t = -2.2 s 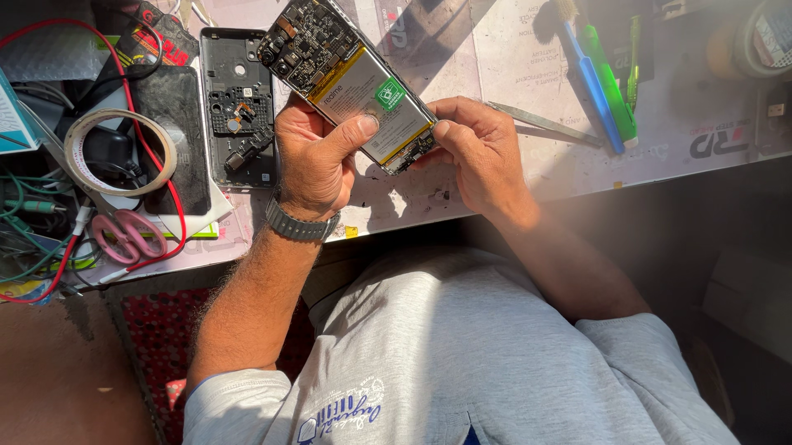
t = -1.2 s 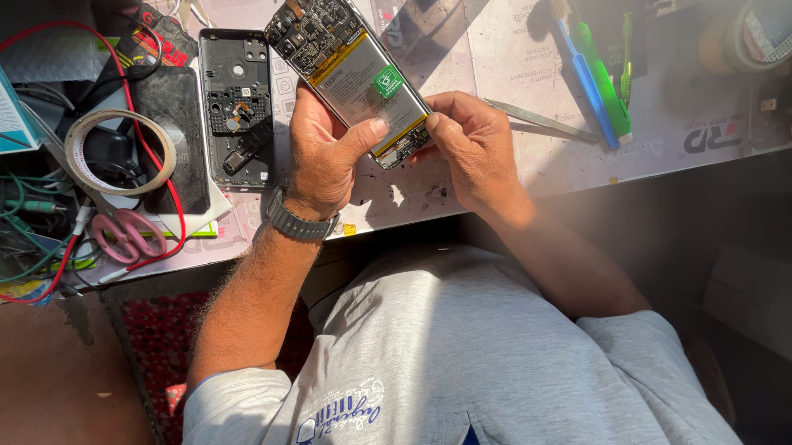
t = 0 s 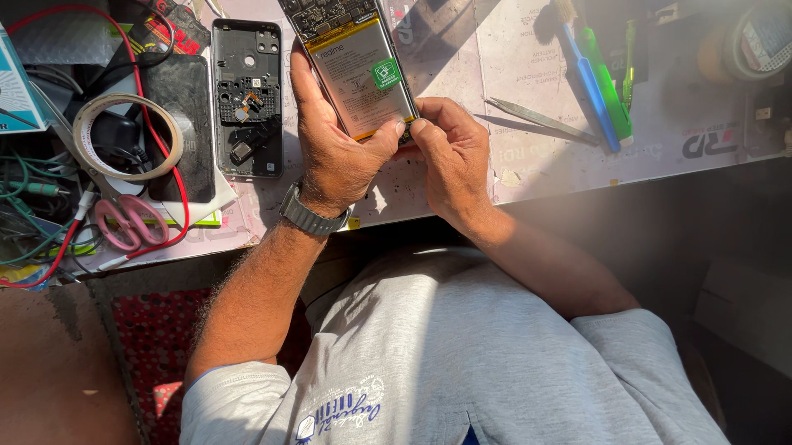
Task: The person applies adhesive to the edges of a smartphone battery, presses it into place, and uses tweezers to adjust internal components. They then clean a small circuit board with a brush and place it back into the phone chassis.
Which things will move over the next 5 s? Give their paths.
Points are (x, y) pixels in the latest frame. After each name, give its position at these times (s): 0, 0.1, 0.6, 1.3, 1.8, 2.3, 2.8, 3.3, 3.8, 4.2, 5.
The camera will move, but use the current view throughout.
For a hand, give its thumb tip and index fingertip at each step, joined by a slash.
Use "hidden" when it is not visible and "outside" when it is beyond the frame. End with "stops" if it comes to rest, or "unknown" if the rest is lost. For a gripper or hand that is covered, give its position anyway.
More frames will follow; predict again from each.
opened smartphone with exposed battery: (348, 64) (348, 65) (352, 71) (377, 98) (378, 110) (381, 106) (388, 107) stops
metal tweezers: (542, 120) (542, 120) (542, 120) (499, 108) (496, 143) (469, 166) stops
left hand: (395, 121)/(307, 43) (394, 124)/(306, 46) (390, 125)/(314, 39) (374, 142)/(340, 62) (380, 148)/(341, 83) (381, 150)/(363, 108) (386, 156)/(370, 107) stops
right hand: (419, 124)/(403, 110) (418, 123)/(403, 110) (426, 134)/(421, 121) (495, 120)/(493, 102) (465, 147)/(460, 134) (452, 169)/(449, 154) (446, 163)/(448, 153) (444, 163)/(445, 150) (442, 166)/(444, 151) stops

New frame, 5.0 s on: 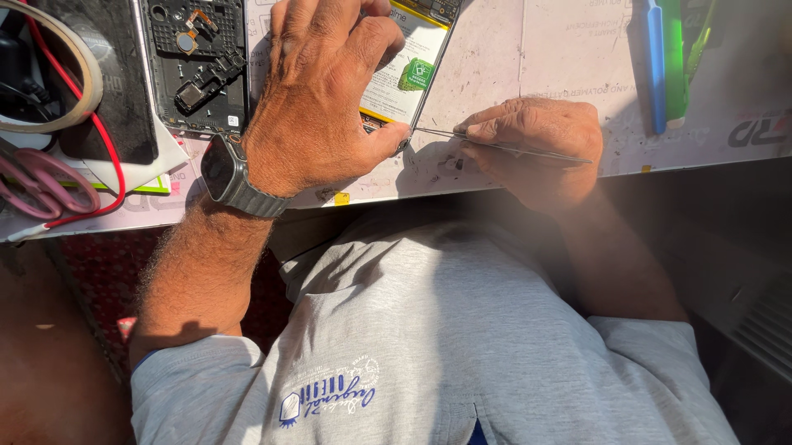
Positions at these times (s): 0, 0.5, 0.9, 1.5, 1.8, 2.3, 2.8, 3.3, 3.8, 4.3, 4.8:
metal tweezers: (502, 146) (507, 133) (510, 127) (525, 109) (535, 116) (492, 171) (490, 174) (487, 174) (493, 172) stops
left hand: (393, 121)/(382, 57) (391, 122)/(380, 56) (390, 125)/(381, 55) (390, 124)/(382, 57) (374, 111)/(376, 61) (374, 107)/(374, 60) (373, 109)/(378, 61) (372, 109)/(379, 57) (367, 108)/(377, 55) (377, 108)/(379, 55) (390, 120)/(379, 70)
right hand: (465, 148)/(474, 130) (469, 134)/(478, 120) (473, 131)/(481, 116) (489, 109)/(499, 94) (492, 117)/(504, 103) (456, 168)/(471, 153) (449, 166)/(463, 154) (444, 164)/(456, 151) (453, 162)/(453, 154) (470, 157)/(478, 154) (457, 159)/(474, 155)

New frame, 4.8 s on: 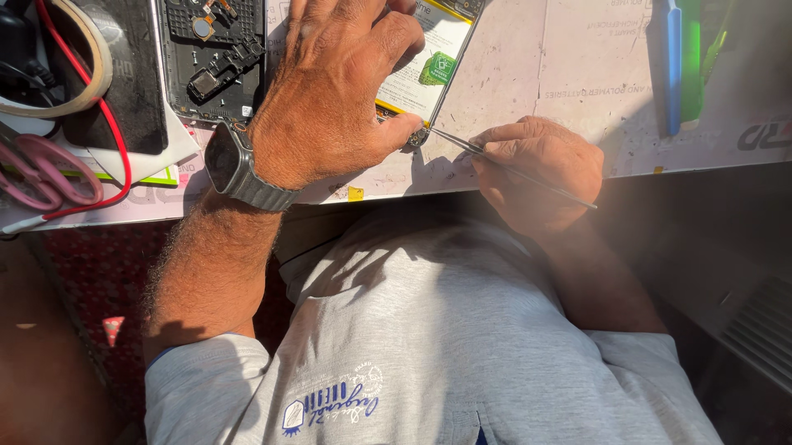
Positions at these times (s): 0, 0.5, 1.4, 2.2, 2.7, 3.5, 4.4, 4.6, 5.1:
metal tweezers: (514, 168) (511, 169) (510, 173) (505, 176) (504, 176) (503, 180) stops
left hand: (406, 112)/(400, 59) (403, 107)/(399, 64) (400, 114)/(399, 59) (407, 113)/(399, 57) (397, 137)/(399, 118) (391, 158)/(387, 129) (389, 150)/(396, 130) (389, 149)/(398, 133) (394, 152)/(404, 140)

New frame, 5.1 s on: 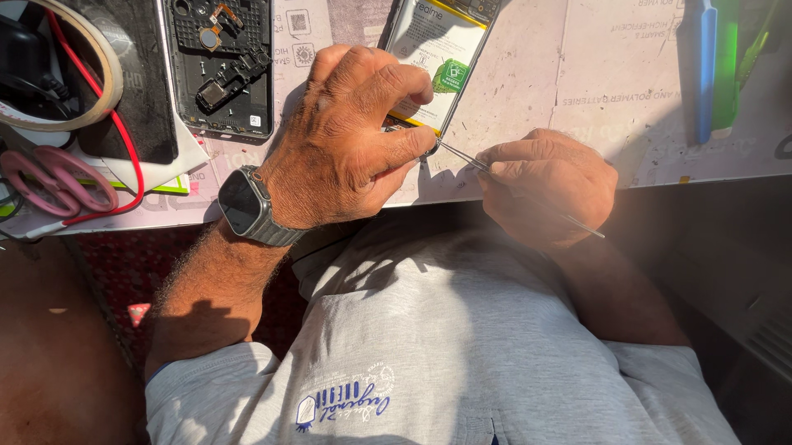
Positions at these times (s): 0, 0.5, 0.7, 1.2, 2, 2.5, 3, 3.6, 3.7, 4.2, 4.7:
right hand: (490, 171)/(497, 165) (476, 173)/(489, 165) (476, 175)/(492, 167) (472, 177)/(491, 167) stops

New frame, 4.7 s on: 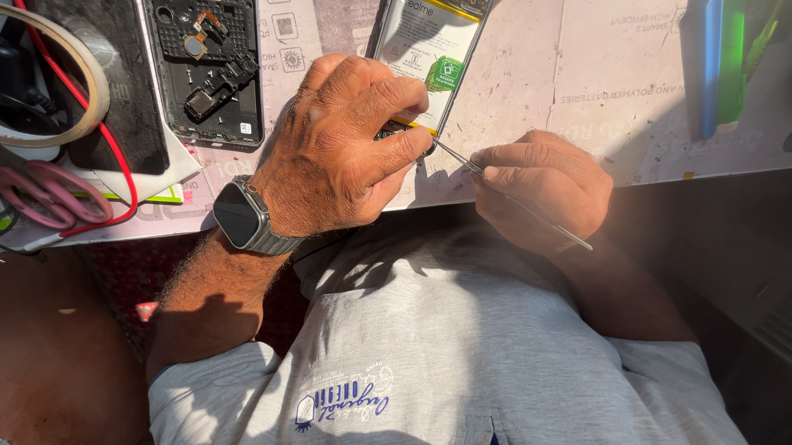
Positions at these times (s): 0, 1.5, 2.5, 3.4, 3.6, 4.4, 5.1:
left hand: (397, 155)/(415, 143) (403, 151)/(414, 132) (418, 122)/(403, 117) (413, 123)/(405, 118) (398, 117)/(404, 117) (396, 150)/(405, 141) (394, 153)/(405, 141)

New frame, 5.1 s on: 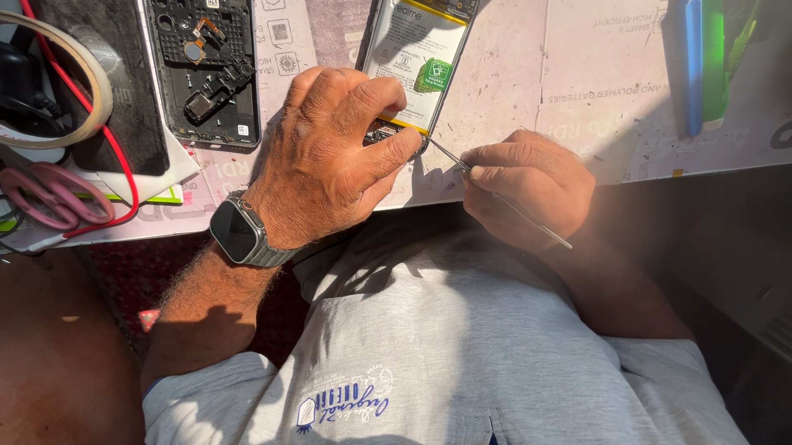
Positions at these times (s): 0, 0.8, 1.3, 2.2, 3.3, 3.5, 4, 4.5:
left hand: (392, 157)/(402, 144) (400, 160)/(404, 123) (400, 156)/(400, 132) (391, 154)/(401, 146) (394, 158)/(411, 150) (392, 156)/(412, 146) (388, 152)/(410, 145) (396, 147)/(409, 134)

